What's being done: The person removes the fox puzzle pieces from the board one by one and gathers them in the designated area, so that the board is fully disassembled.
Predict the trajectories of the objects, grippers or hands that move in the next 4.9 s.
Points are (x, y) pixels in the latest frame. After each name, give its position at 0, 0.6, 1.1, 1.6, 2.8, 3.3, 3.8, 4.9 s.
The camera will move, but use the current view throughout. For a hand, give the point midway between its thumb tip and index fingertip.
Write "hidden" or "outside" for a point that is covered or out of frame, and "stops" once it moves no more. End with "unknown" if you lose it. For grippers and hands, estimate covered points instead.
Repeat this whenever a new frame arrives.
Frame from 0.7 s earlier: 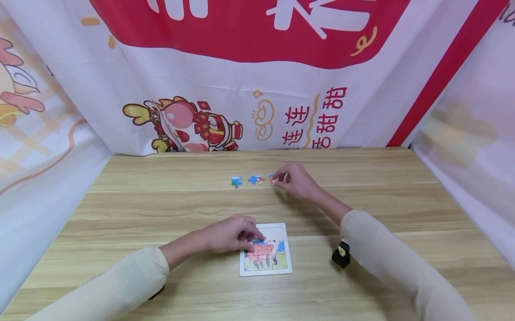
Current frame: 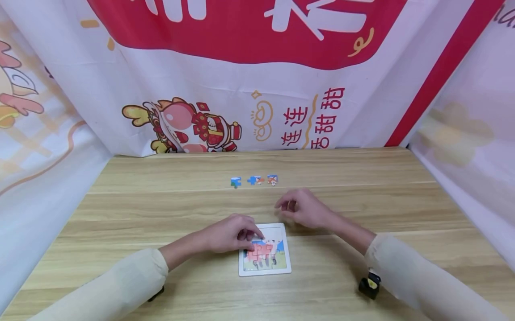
orange puzzle piece with dark green edge: (250, 249) (250, 249) (250, 249) (251, 248) (252, 248) (250, 245) (248, 240) (239, 209)
left hand: (257, 243) (252, 244) (247, 248) (245, 248) (244, 245) (240, 244) (239, 239) (232, 205)
right hand: (274, 211) (268, 244) (264, 256) (265, 256) (263, 261) stops

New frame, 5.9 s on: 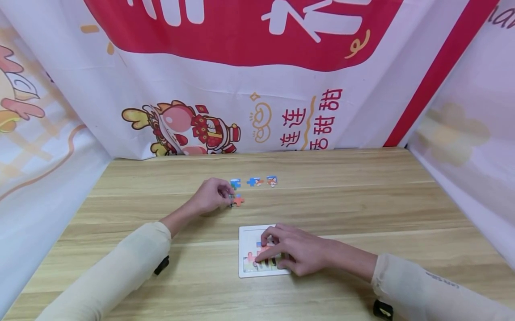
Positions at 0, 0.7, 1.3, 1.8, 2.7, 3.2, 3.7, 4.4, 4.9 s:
left hand: (230, 199) (231, 198) (232, 198) (236, 204) (258, 246) stops
right hand: (263, 261) (263, 261) (263, 261) (265, 262) (271, 269) stops

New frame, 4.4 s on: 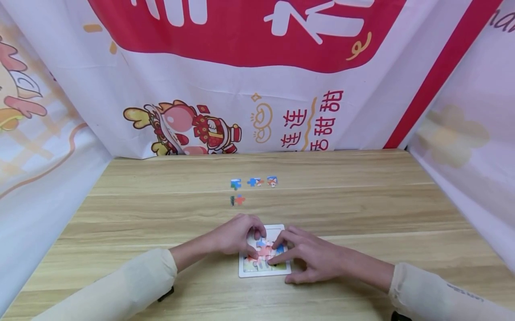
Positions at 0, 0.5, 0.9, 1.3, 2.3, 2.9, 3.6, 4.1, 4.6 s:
orange puzzle piece with blue corner: (263, 249) (264, 249) (264, 249) (261, 241) (258, 216) (257, 201) (256, 197) stops
left hand: (258, 247) (258, 246) (259, 239) (257, 230) (255, 205) (252, 192) stops

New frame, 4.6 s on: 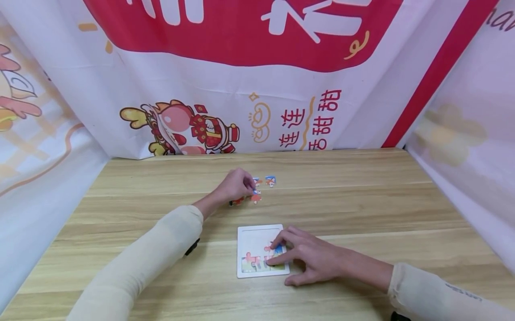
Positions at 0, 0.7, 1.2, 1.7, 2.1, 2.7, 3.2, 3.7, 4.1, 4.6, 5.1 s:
left hand: (250, 192) (249, 193) (250, 213) (252, 236) (253, 252) (258, 261) stops
right hand: (270, 272) (270, 272) (272, 266) (274, 253) (271, 243) stops

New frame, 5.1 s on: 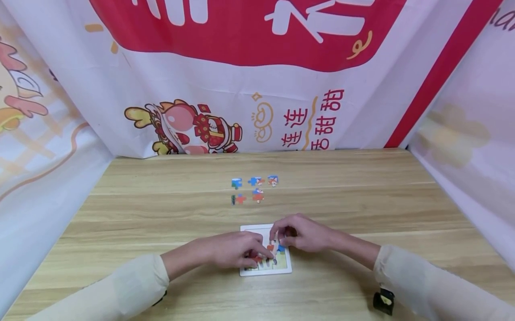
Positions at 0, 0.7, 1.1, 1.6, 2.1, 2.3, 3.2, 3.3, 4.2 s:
white, blue and orange puzzle piece: (277, 247) (276, 247) (276, 247) (276, 246) (276, 246) (276, 246) (279, 236) (279, 233) (275, 199)
right hand: (271, 241) (271, 241) (271, 240) (272, 240) (272, 240) (272, 240) (275, 230) (275, 227) (272, 194)

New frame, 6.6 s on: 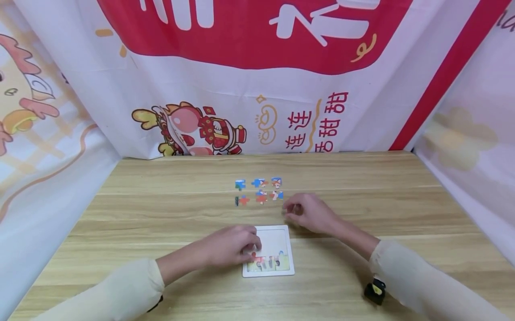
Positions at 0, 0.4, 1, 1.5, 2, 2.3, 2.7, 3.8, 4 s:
right hand: (280, 214) (276, 235) (269, 266) stops

